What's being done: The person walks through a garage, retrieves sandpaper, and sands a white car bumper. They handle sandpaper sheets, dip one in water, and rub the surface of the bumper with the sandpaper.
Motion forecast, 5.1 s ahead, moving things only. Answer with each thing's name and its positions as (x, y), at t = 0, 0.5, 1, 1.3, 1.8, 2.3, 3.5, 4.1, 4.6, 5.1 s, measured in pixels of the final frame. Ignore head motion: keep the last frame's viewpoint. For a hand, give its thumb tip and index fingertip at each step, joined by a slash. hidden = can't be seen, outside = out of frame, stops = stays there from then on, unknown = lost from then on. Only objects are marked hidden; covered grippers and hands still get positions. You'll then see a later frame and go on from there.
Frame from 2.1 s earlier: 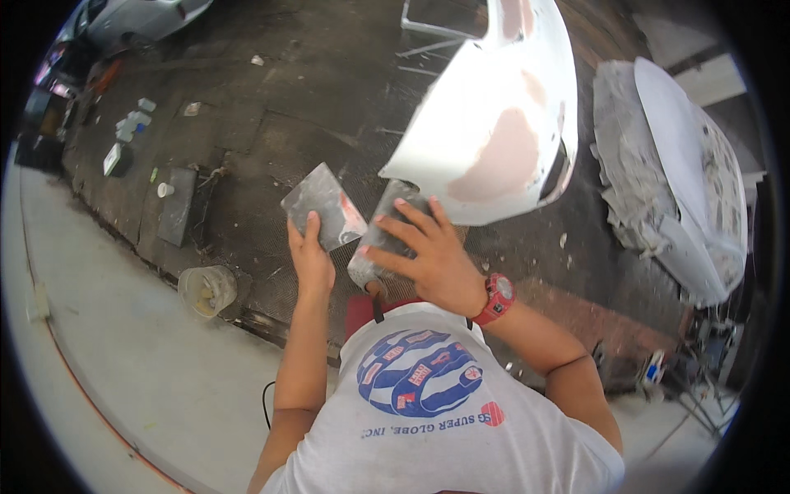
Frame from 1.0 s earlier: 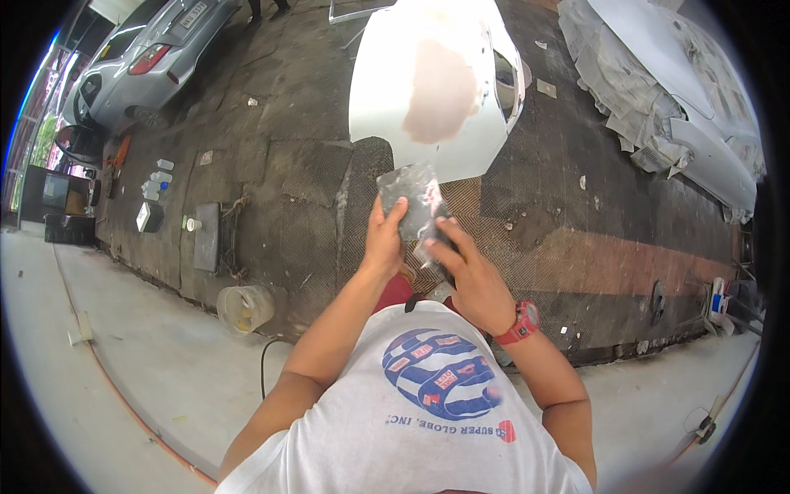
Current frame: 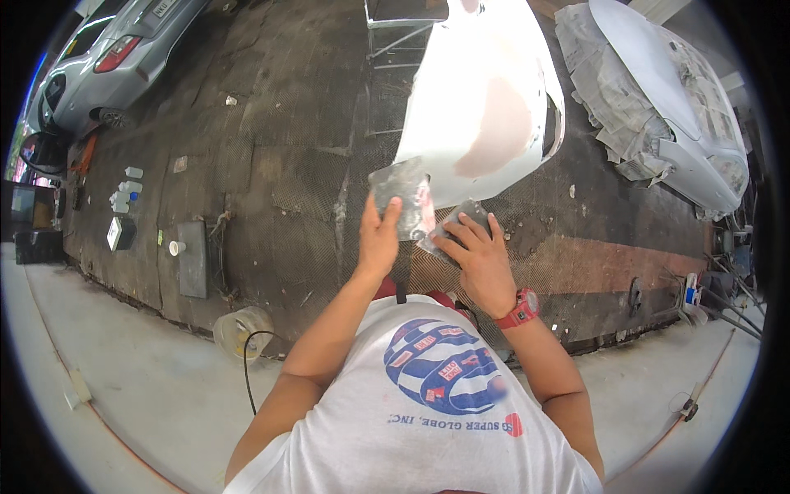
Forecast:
gray metal putty spreader: (402, 200) (380, 179) (339, 154) (320, 145) (387, 157) (349, 146) (357, 174) (423, 209) (501, 283) (471, 268)
dark gray metal putty spreader: (454, 233) (441, 182) (359, 133) (337, 123) (443, 132) (415, 180) (385, 217) (479, 280) (555, 277) (518, 334)
left hand: (396, 199)/(392, 185) (366, 175)/(374, 167) (327, 154)/(338, 146) (305, 148)/(315, 138) (368, 154)/(378, 143) (336, 146)/(336, 136) (339, 169)/(348, 154) (415, 211)/(409, 190) (492, 281)/(478, 250) (464, 271)/(453, 249)
right hand: (468, 256)/(442, 236) (444, 200)/(450, 173) (435, 121)/(467, 97) (418, 151)/(425, 112) (446, 128)/(448, 112) (415, 215)/(386, 182) (411, 226)/(390, 184) (489, 278)/(483, 249) (553, 289)/(554, 267) (534, 335)/(521, 329)

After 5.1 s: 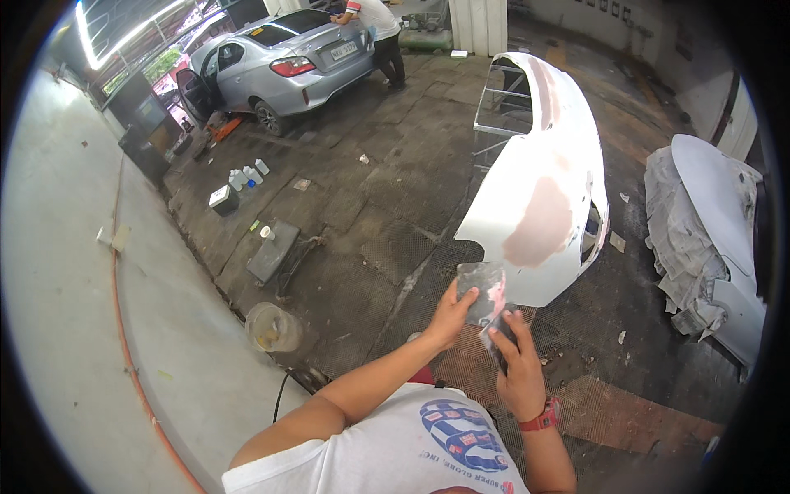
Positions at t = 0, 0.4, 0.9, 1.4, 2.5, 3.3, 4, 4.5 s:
gray metal putty spreader: (481, 294) (488, 289) (471, 282) (489, 285) (471, 288) (488, 289) (493, 303) (496, 321)
dark gray metal putty spreader: (496, 342) (518, 331) (518, 325) (521, 329) (521, 336) (501, 360) (520, 333) (545, 342)
left hand: (474, 289)/(473, 276) (479, 286)/(476, 272) (465, 277)/(465, 265) (486, 280)/(484, 265) (469, 288)/(469, 273) (483, 288)/(482, 272) (487, 298)/(489, 283) (492, 313)/(494, 296)
right hand: (512, 358)/(498, 329) (529, 350)/(515, 322) (518, 353)/(498, 329) (523, 334)/(531, 303) (516, 361)/(502, 339) (513, 358)/(517, 330) (509, 358)/(511, 328) (527, 359)/(526, 332)

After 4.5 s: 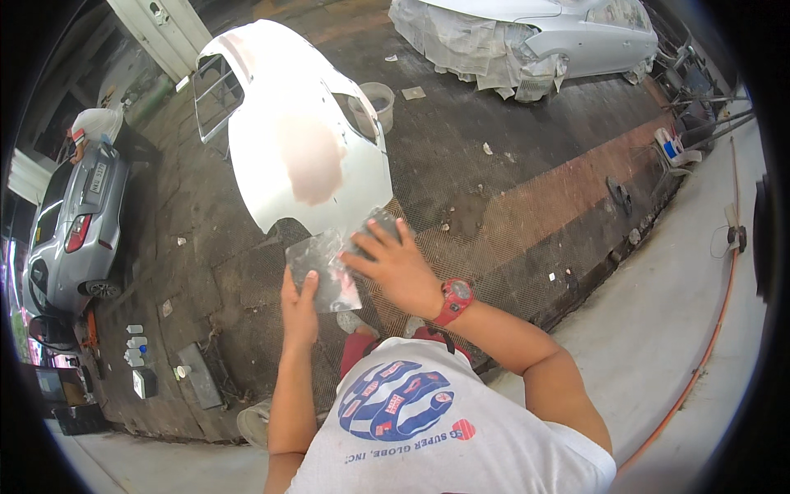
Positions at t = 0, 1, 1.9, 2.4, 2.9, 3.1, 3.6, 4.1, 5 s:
gray metal putty spreader: (323, 272) (306, 258) (297, 265) (311, 265) (292, 276) (311, 273) (321, 277) (314, 292) (289, 299)
dark gray metal putty spreader: (374, 245) (365, 299) (366, 270) (367, 266) (351, 283) (344, 278) (359, 260) (352, 274) (293, 301)
left hand: (309, 272)/(303, 255) (294, 262)/(283, 246) (292, 269)/(285, 255) (305, 266)/(296, 250) (285, 278)/(279, 265) (302, 275)/(299, 261) (306, 275)/(305, 263) (298, 285)/(303, 273) (280, 299)/(283, 295)
right hand: (376, 271)/(348, 256) (367, 287)/(354, 270) (377, 303)/(343, 294) (384, 279)/(352, 269) (371, 307)/(336, 308) (367, 303)/(341, 283) (363, 272)/(351, 250) (348, 266)/(347, 257) (303, 318)/(288, 298)

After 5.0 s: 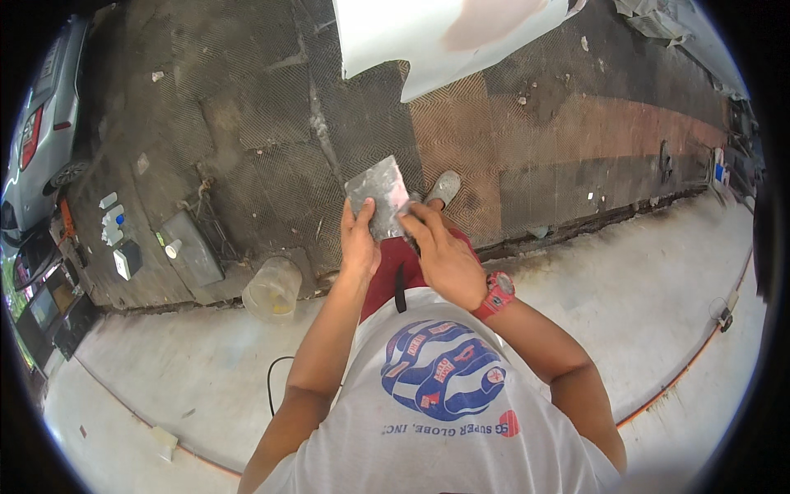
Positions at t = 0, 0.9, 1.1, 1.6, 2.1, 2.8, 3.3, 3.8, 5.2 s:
gray metal putty spreader: (379, 199) (386, 282) (383, 270) (410, 152) (398, 147) (399, 131) (399, 131) (392, 132) (390, 132)
dark gray metal putty spreader: (411, 222) (474, 267) (475, 246) (455, 125) (437, 138) (428, 154) (443, 136) (418, 157) (415, 133)
left hand: (368, 201)/(364, 185) (379, 276)/(389, 278) (375, 258)/(386, 258) (405, 146)/(409, 141) (395, 142)/(390, 130) (397, 135)/(391, 127) (397, 133)/(390, 124) (390, 135)/(384, 126) (384, 133)/(375, 123)
right hand: (426, 253)/(405, 220) (479, 273)/(468, 290) (479, 254)/(474, 259) (460, 126)/(458, 120) (440, 131)/(435, 125) (438, 162)/(425, 155) (446, 147)/(430, 139) (427, 166)/(414, 159) (425, 151)/(412, 140)

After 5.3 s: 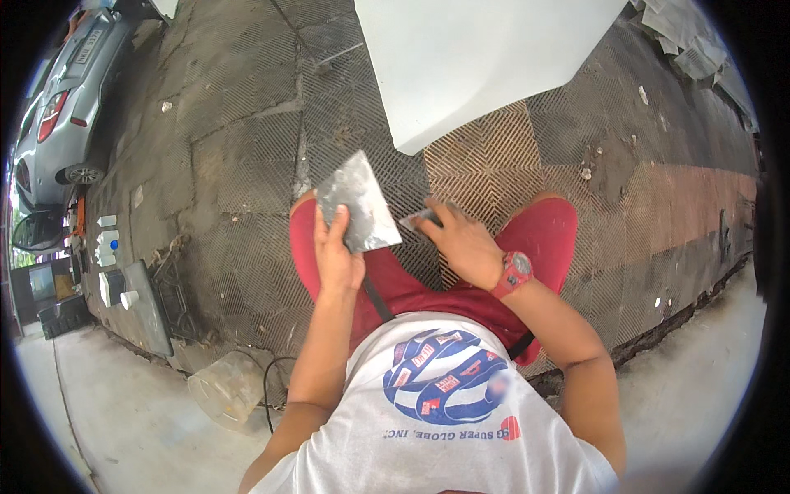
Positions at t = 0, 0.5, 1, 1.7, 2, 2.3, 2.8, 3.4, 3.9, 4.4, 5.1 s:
gray metal putty spreader: (357, 204) (318, 199) (377, 210) (408, 199) (382, 179) (425, 220) (381, 195) (372, 183) (346, 177) (417, 176) (427, 196)
dark gray metal putty spreader: (423, 219) (397, 168) (431, 194) (455, 194) (439, 220) (480, 204) (438, 212) (457, 182) (447, 203) (523, 36) outside
left hand: (339, 205)/(332, 187) (306, 202)/(307, 186) (358, 209)/(350, 192) (385, 192)/(380, 175) (362, 179)/(352, 165) (404, 205)/(403, 181) (373, 199)/(358, 187) (358, 185)/(346, 166) (327, 183)/(328, 165) (403, 166)/(414, 151) (415, 183)/(423, 171)
right hand: (445, 237)/(417, 215) (426, 186)/(398, 169) (435, 221)/(403, 199) (461, 217)/(444, 179) (450, 222)/(444, 186) (486, 193)/(477, 170) (454, 238)/(420, 222) (467, 207)/(438, 181) (462, 233)/(432, 208) (485, 65)/outside (445, 13)/outside

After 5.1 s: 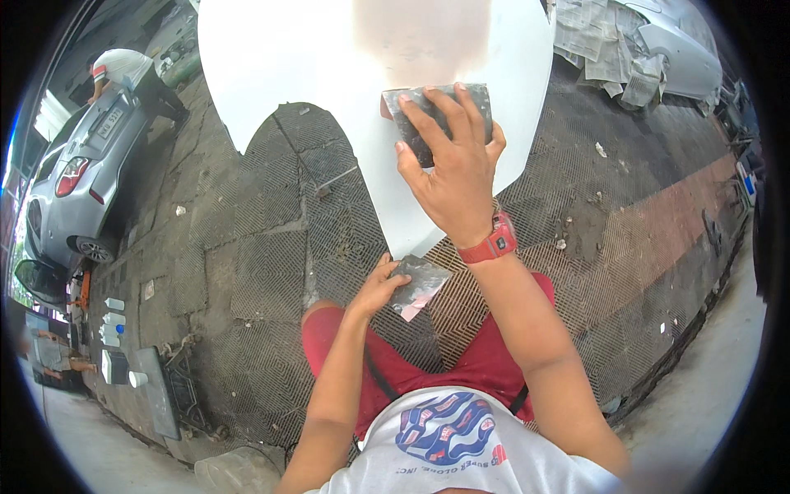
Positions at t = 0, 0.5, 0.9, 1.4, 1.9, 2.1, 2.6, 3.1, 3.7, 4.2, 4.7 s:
gray metal putty spreader: (417, 287) (415, 282) (414, 283) (416, 284) (416, 283) (409, 281) (369, 271) (334, 256) (414, 260) stops
dark gray metal putty spreader: (438, 121) (427, 108) (420, 143) (424, 103) (418, 147) (449, 191) (442, 274) (455, 247) (420, 118) (427, 118) (416, 106)
left hand: (406, 277)/(412, 267) (405, 275)/(410, 264) (404, 275)/(408, 270) (409, 276)/(414, 265) (409, 275)/(415, 265) (397, 272)/(396, 252) (354, 273)/(350, 259) (320, 262)/(316, 244) (403, 250)/(408, 243) stops
right hand: (405, 152)/(405, 111) (393, 138)/(388, 99) (392, 177)/(386, 143) (386, 132)/(383, 91) (389, 179)/(383, 146) (427, 224)/(426, 180) (438, 309)/(424, 284) (439, 281)/(428, 252) (388, 148)/(384, 111) (399, 145)/(393, 107) (386, 136)/(378, 99)

